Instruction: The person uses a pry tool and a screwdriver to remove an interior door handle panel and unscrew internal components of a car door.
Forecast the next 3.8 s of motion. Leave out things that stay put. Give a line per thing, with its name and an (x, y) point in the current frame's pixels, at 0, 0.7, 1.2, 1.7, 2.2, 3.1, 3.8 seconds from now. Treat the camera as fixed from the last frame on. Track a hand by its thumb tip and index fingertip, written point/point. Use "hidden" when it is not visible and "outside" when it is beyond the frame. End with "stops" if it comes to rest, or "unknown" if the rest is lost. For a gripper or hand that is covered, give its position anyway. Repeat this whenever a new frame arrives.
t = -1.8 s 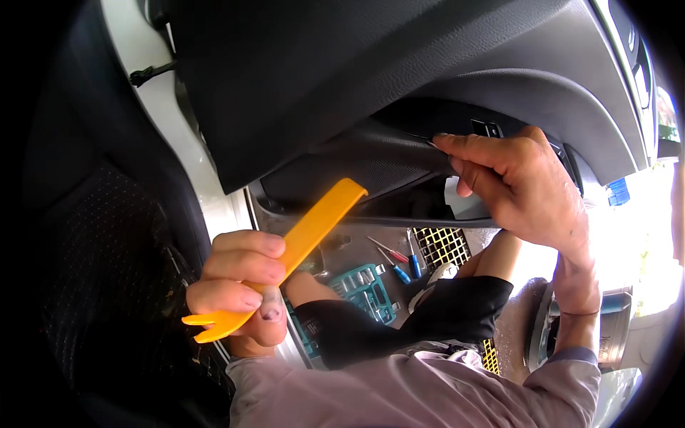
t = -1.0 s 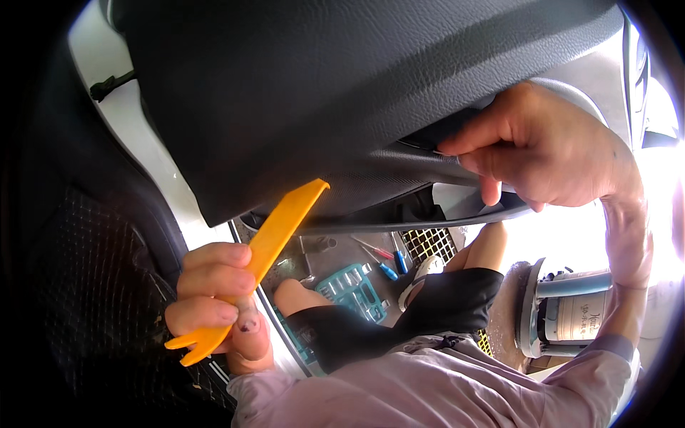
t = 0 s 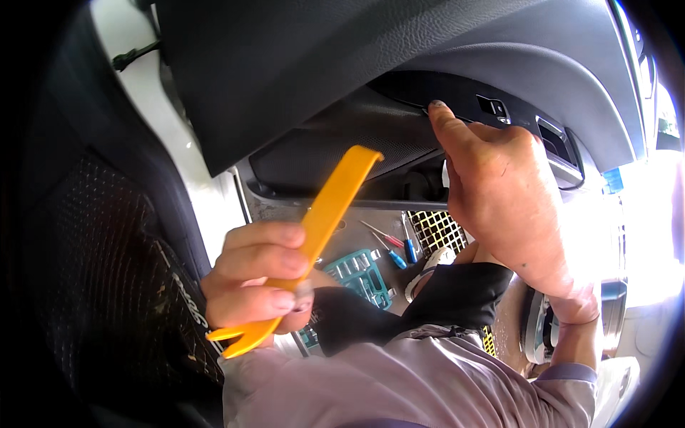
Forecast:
yellow plastic pry tool: (310, 240) (362, 184) (343, 305) (315, 241) (318, 233) (300, 190) (290, 179)
small green-handled screwdriver: (427, 111) (398, 97) (451, 125) (435, 126) (441, 126) (450, 107) (439, 122)
left hand: (326, 297)/(284, 299) (390, 224)/(368, 205) (320, 350)/(299, 298) (202, 389)/(288, 230) (241, 413)/(302, 222) (177, 324)/(288, 169) (137, 272)/(281, 150)
right hand: (468, 157)/(439, 109) (435, 147)/(421, 100) (479, 140)/(462, 119) (476, 136)/(451, 125) (482, 139)/(455, 129) (481, 116)/(452, 100) (482, 138)/(447, 123)

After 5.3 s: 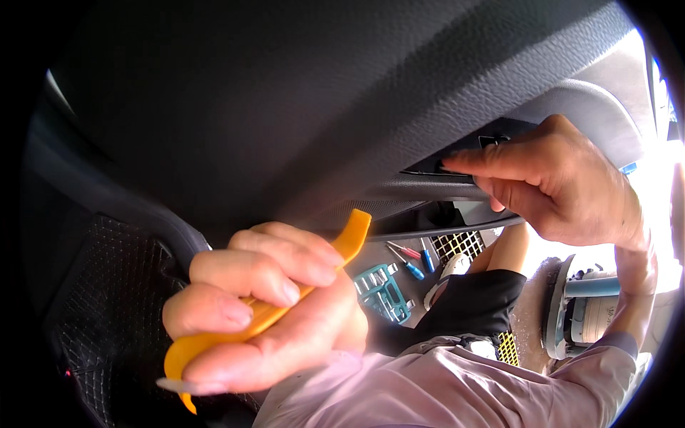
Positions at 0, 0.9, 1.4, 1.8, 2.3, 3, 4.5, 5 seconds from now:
yellow plastic pry tool: (268, 310) (213, 268) (184, 247) (215, 264) (268, 322) (340, 294) (392, 236) (311, 317)
left hand: (181, 389)/(242, 303) (185, 251)/(208, 265) (189, 233)/(207, 255) (183, 254)/(209, 261) (264, 351)/(255, 318) (407, 319)/(344, 204) (458, 202)/(404, 164) (366, 293)/(337, 231)
right hand: (501, 178)/(463, 169) (501, 190)/(456, 165) (505, 204)/(465, 170) (498, 228)/(460, 167) (477, 222)/(450, 161) (463, 222)/(440, 164) (445, 222)/(439, 188) (474, 208)/(444, 164)

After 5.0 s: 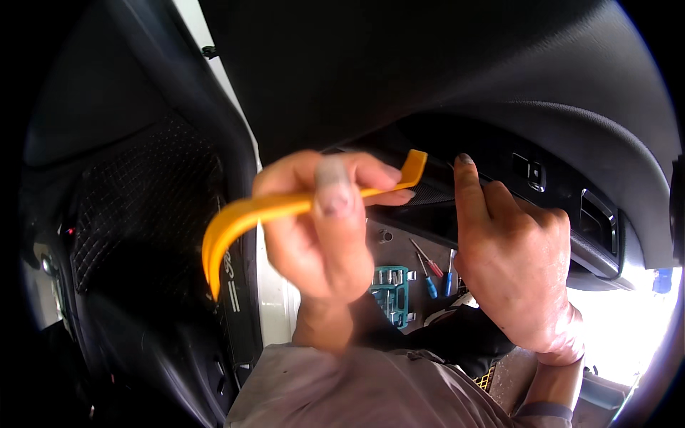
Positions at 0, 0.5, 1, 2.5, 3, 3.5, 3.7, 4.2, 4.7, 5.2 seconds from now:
yellow plastic pry tool: (300, 202) (295, 185) (315, 163) hidden hidden hidden hidden hidden hidden hidden
small green-handled screwdriver: hidden hidden hidden (454, 163) (452, 160) (452, 157) (451, 158) (450, 155) (451, 157) (443, 152)
left hand: (342, 189)/(349, 158) (328, 181)/(338, 156) (391, 166)/(381, 138) unknown
right hand: (487, 215)/(469, 162) (495, 229)/(470, 156) (486, 226)/(471, 158) (488, 214)/(476, 184) (489, 208)/(466, 171) (490, 196)/(465, 174) (487, 199)/(464, 174) (478, 199)/(458, 173) (482, 203)/(462, 180) (485, 195)/(458, 176)

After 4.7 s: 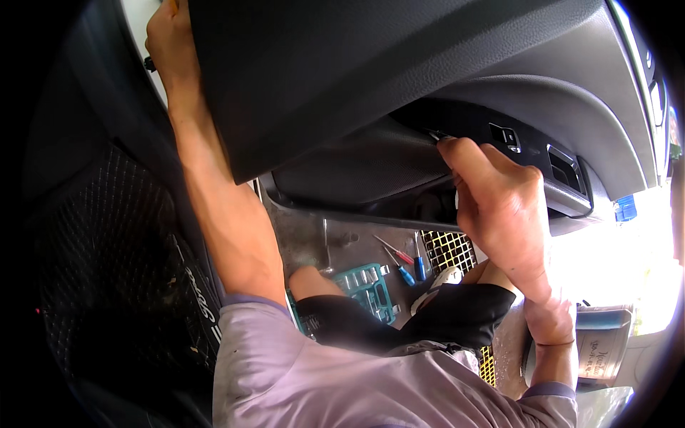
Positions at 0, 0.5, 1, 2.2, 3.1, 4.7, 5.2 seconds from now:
small green-handled screwdriver: (436, 138) (430, 134) (442, 135) (433, 138) (431, 140) (426, 151) (424, 145)
right hand: (470, 175)/(453, 156) (474, 166)/(452, 152) (479, 163)/(461, 148) (481, 173)/(454, 143) (448, 160)/(450, 148) (440, 175)/(452, 163) (431, 168)/(450, 179)

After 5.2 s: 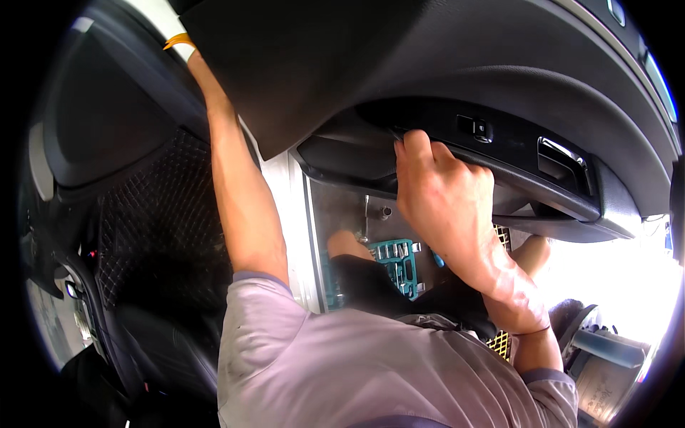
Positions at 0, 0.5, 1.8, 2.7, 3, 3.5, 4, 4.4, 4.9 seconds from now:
yellow plastic pry tool: hidden (340, 188) (356, 143) (538, 234) (505, 168) (503, 131) (502, 129) (514, 131) (490, 182)
small green-handled screwdriver: (397, 136) (406, 146) (413, 163) (422, 164) (427, 172) (430, 178) (426, 175) (425, 173) (428, 181)
right hand: (404, 155)/(418, 164) (408, 162)/(412, 136) (387, 206)/(399, 174) (554, 223)/(515, 211) (469, 170)/(471, 142) (457, 147)/(464, 132) (427, 158)/(441, 133) (439, 161)/(442, 137) (421, 169)/(442, 145)

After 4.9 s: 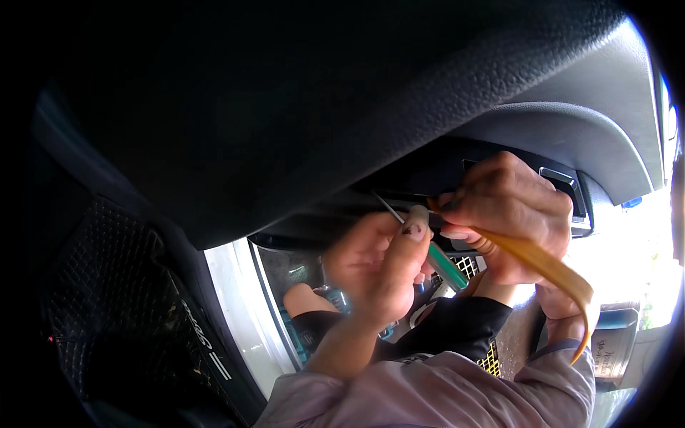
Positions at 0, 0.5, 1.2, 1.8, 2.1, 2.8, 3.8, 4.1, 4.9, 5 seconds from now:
yellow plastic pry tool: (527, 251) (512, 267) (496, 255) (501, 240) (518, 232) (560, 186) (520, 283) (498, 286) (499, 282) (527, 270)
small green-handled screwdriver: (432, 251) (418, 246) (341, 244) (350, 239) (347, 241) (340, 247) (333, 260) (329, 283) (410, 264) (409, 267)
left hand: (408, 228)/(417, 230) (399, 215)/(409, 224) (351, 195)/(368, 215) (349, 190)/(365, 217) (348, 190)/(364, 219) (347, 195)/(360, 223) (343, 210)/(355, 232) (348, 240)/(355, 258) (436, 222)/(433, 246) (437, 223)/(432, 247)
right hand: (432, 246)/(452, 206) (434, 238)/(452, 213) (443, 230)/(450, 212) (446, 216)/(449, 199) (454, 217)/(461, 201) (501, 222)/(499, 193) (467, 231)/(484, 233) (459, 233)/(479, 240) (465, 241)/(486, 236) (469, 245)/(490, 234)

